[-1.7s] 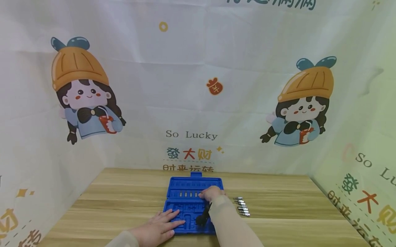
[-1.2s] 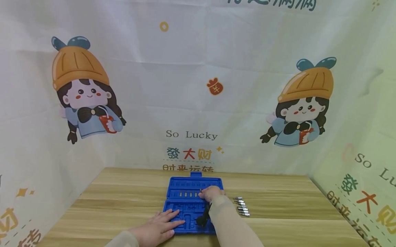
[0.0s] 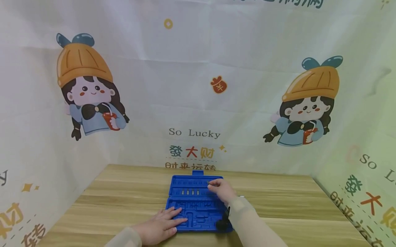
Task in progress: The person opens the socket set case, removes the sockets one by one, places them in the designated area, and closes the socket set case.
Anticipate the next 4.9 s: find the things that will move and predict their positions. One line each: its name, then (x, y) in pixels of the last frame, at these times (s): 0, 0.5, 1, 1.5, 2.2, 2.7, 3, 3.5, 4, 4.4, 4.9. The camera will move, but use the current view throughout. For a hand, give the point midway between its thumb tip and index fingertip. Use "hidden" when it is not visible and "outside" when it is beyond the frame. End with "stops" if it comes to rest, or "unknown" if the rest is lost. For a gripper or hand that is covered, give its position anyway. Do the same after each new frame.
small chrome bit socket: (210, 184) (225, 189) (242, 202) (246, 217) stops
right hand: (203, 181) (220, 186) (236, 198) (240, 210) (241, 206) (216, 183) (198, 182) (194, 186) stops

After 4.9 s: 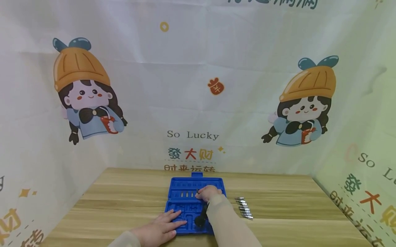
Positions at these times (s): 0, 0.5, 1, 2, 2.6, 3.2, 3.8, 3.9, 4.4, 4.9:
small chrome bit socket: (197, 194) (197, 192) (201, 189) (226, 195) (245, 211) (247, 220) (248, 220) (247, 220) hidden hidden
right hand: (193, 190) (192, 188) (195, 185) (221, 191) (238, 205) (240, 214) (241, 213) (240, 212) (219, 193) (198, 181)

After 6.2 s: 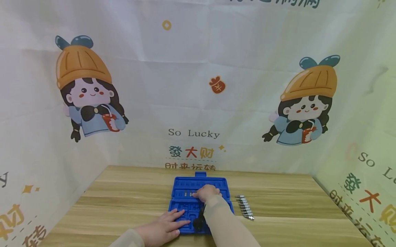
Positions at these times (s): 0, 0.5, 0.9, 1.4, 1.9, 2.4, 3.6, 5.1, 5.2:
small chrome bit socket: (194, 195) (195, 195) (196, 194) (196, 188) (200, 186) (212, 191) (249, 221) hidden hidden
right hand: (191, 189) (190, 189) (191, 188) (190, 183) (195, 183) (208, 187) (243, 214) (204, 188) (200, 187)

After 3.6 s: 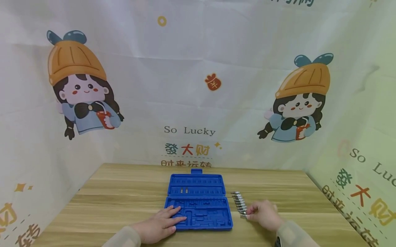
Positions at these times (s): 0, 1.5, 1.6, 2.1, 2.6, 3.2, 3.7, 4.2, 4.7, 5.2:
right hand: (238, 210) (200, 185) (196, 184) (186, 177) (182, 186) (183, 186) (184, 186) (183, 186) (183, 183) (186, 183)

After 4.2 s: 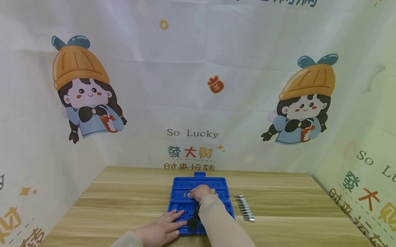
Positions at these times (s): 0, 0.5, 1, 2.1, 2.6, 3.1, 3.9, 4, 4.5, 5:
small chrome bit socket: (190, 193) (191, 190) (194, 190) (234, 202) (252, 220) stops
right hand: (186, 189) (186, 186) (189, 186) (228, 197) (244, 213) (245, 216) (239, 207) (234, 202) (202, 187) (185, 183)

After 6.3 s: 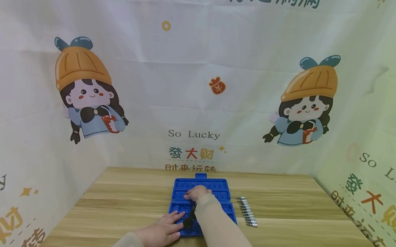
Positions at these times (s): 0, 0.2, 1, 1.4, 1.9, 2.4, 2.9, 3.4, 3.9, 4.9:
small chrome bit socket: (186, 196) (186, 196) (186, 194) (187, 190) (190, 191) (210, 195) (231, 206) (251, 224) (253, 227) (254, 227)
right hand: (182, 190) (182, 190) (182, 190) (182, 186) (185, 189) (205, 194) (226, 204) (245, 218) (246, 223) (237, 205)

